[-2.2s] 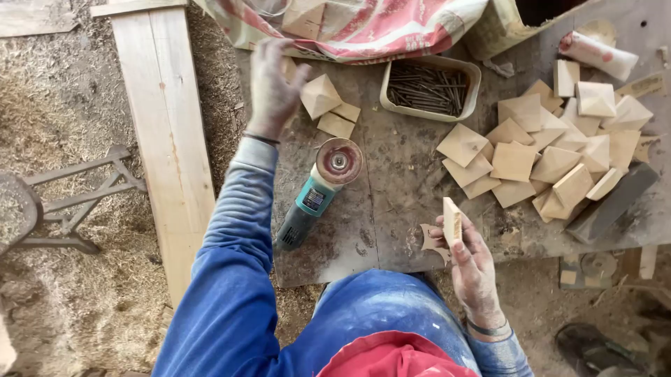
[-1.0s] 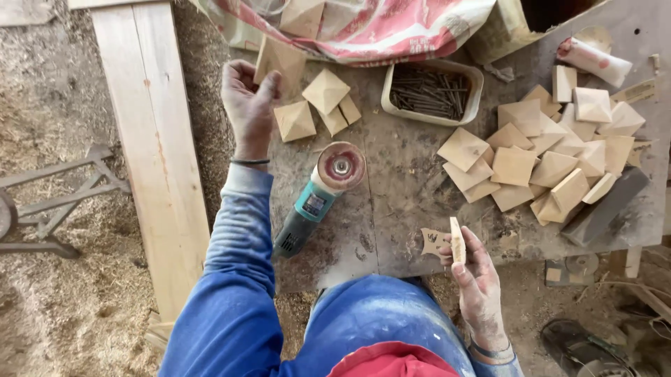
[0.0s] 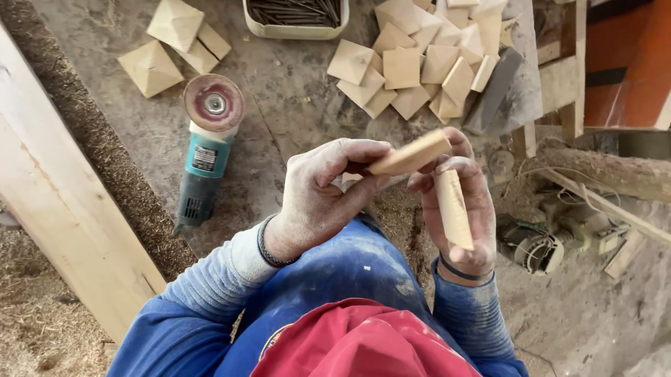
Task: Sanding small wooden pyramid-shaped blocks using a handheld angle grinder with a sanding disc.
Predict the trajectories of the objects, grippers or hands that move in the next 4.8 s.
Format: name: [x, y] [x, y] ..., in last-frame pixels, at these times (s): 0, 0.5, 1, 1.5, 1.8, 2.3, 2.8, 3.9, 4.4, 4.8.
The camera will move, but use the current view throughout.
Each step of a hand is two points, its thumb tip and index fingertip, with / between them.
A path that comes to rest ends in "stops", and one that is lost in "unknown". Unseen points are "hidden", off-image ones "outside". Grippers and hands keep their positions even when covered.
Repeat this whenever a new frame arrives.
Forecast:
wooden pyramid block: [454, 209] [450, 199] [454, 212] [467, 221] [485, 232] [430, 275] [406, 261] [358, 261] [365, 265] [335, 268]
wooden pyramid block: [410, 154] [429, 168] [448, 169] [419, 138] [444, 154] [422, 247] [405, 248] [391, 271] [411, 313] [379, 303]
left hand: [383, 175]/[384, 145] [414, 180]/[425, 138] [433, 189]/[456, 134] [406, 133]/[448, 137] [426, 132]/[471, 147] [398, 245]/[403, 213] [378, 233]/[369, 218] [362, 259]/[358, 241] [376, 286]/[369, 258] [353, 277]/[350, 258]
right hand: [457, 254]/[446, 166] [489, 215]/[426, 152] [486, 228]/[426, 168] [523, 252]/[437, 191] [534, 266]/[458, 191] [411, 282]/[428, 249] [403, 276]/[419, 236] [388, 245]/[368, 243] [377, 256]/[362, 246] [355, 255]/[333, 255]

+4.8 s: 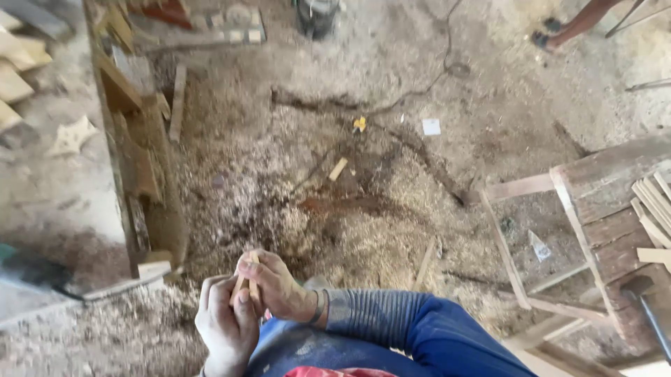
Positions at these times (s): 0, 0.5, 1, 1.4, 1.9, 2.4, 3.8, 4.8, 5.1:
wooden pyramid block: [254, 283] [245, 294] [229, 298] [230, 298] [205, 282] [188, 251] [99, 251] [111, 269] [115, 275]
wooden pyramid block: [238, 289] [230, 298] [213, 298] [214, 302] [172, 296] [116, 291] [65, 262] [76, 262] hidden
left hand: [243, 283]/[237, 274] [240, 302]/[223, 277] [225, 308]/[201, 281] [228, 308]/[201, 285] [160, 303]/[164, 290] [64, 293]/[86, 284] [62, 243]/[61, 243] [78, 255]/[66, 222] [90, 262]/[80, 223]
right hand: [245, 263]/[242, 281] [233, 264]/[230, 287] [212, 269]/[215, 301] [209, 272]/[211, 298] [186, 249]/[169, 270] [174, 224]/[160, 242] [105, 215]/[102, 227] [117, 233]/[116, 242] [129, 241]/[122, 248]

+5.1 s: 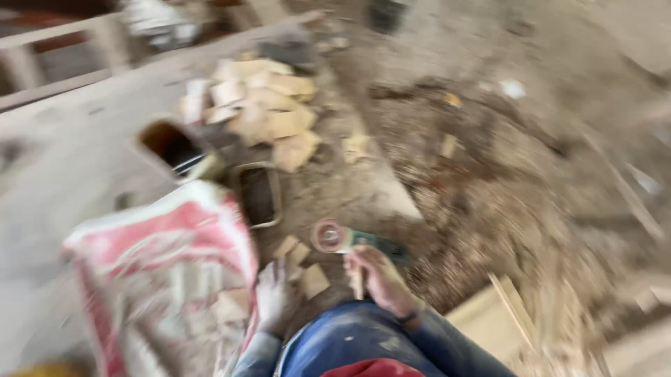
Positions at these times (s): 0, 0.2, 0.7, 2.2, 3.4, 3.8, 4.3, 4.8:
wooden pyramid block: [312, 281] [312, 281] [312, 281] [312, 281] [306, 266] [304, 261] [308, 259] [299, 263]
left hand: [298, 287]/[282, 257] [313, 298]/[286, 258] [308, 295]/[286, 258] [306, 292]/[298, 248] [314, 284]/[299, 252] [306, 278]/[296, 254] [307, 274]/[302, 250] [300, 273]/[290, 245]

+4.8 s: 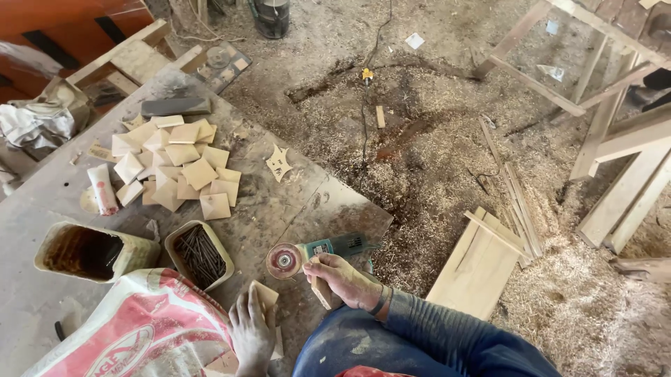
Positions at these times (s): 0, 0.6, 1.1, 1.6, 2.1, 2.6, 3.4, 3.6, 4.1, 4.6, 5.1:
wooden pyramid block: [322, 290] [328, 294] [324, 293] [322, 286] [320, 287] [314, 289] [253, 320] outside [164, 368] stops
wooden pyramid block: [264, 297] [275, 308] [278, 312] [269, 311] [178, 362] [186, 368] outside hidden hidden hidden hidden
small flat wood pieces: hidden hidden hidden [270, 321] [181, 373] hidden hidden hidden hidden hidden hidden
left hand: [272, 305]/[251, 284] [287, 321]/[265, 296] [288, 333]/[265, 295] [284, 325]/[253, 296] [206, 363]/[158, 357] [221, 361]/[171, 367] [278, 314]/[272, 308] outside/[207, 376] [315, 352]/[325, 328] [322, 336]/[321, 325] [327, 325]/[321, 315]
right hand: [308, 265]/[309, 272] [324, 262]/[321, 272] [320, 260]/[319, 271] [321, 258]/[320, 267] [320, 254]/[318, 266] [305, 261]/[307, 273] [294, 265]/[285, 274] [295, 264]/[289, 275] [309, 277]/[306, 288] [343, 253]/[335, 259] [362, 234]/[357, 246]

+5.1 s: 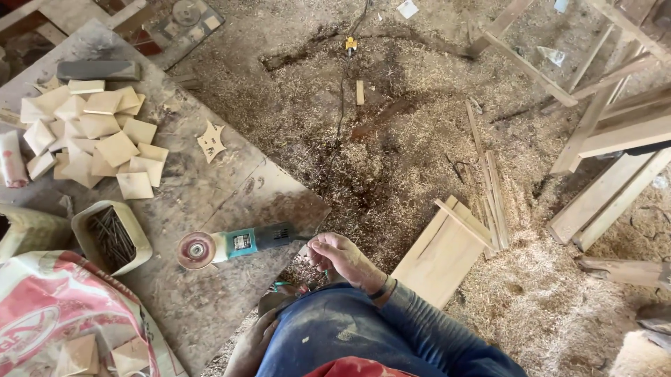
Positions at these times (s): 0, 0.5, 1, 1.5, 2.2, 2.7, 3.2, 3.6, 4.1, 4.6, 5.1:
left hand: [276, 324]/[273, 310] [279, 325]/[273, 310] [270, 337]/[252, 315] [181, 333]/[148, 345] [238, 349]/[177, 359] [232, 356]/[176, 360] [230, 355]/[192, 356] [196, 376]/[159, 375] [212, 364]/[164, 373] [249, 365]/[211, 354] [251, 364]/[213, 350]
right hand: [316, 241]/[310, 252] [312, 242]/[311, 253] [311, 240]/[319, 230] [297, 253]/[296, 219] [285, 273]/[282, 242] [291, 280]/[287, 249] [291, 280]/[287, 247] [288, 282]/[285, 247] [287, 279]/[284, 246] stops

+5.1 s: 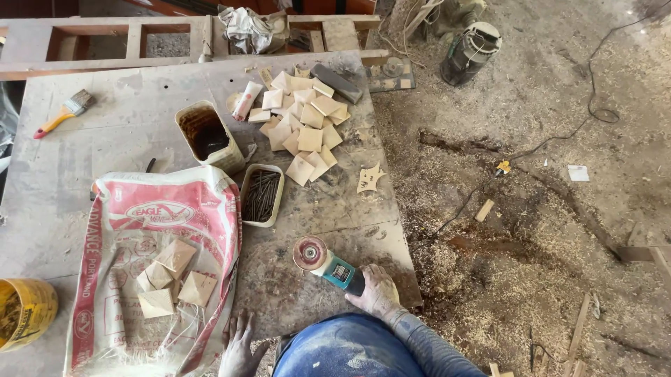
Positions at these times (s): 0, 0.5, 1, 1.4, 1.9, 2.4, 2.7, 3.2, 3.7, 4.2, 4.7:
left hand: [269, 343]/[253, 308] [270, 345]/[254, 310] [270, 346]/[254, 313] [273, 342]/[257, 310] [273, 344]/[256, 311] [273, 344]/[256, 310] [273, 342]/[256, 310] [275, 337]/[257, 308] [283, 336]/[262, 305] [282, 331]/[265, 300] [278, 327]/[267, 294]
right hand: [348, 296]/[361, 270] [348, 297]/[362, 270] [350, 298]/[363, 272] [352, 296]/[366, 270] [351, 295]/[364, 268] [352, 293]/[365, 267] [351, 293]/[365, 267] [350, 291]/[365, 266] [356, 288]/[368, 265] [344, 293]/[367, 275] [366, 301]/[387, 285]

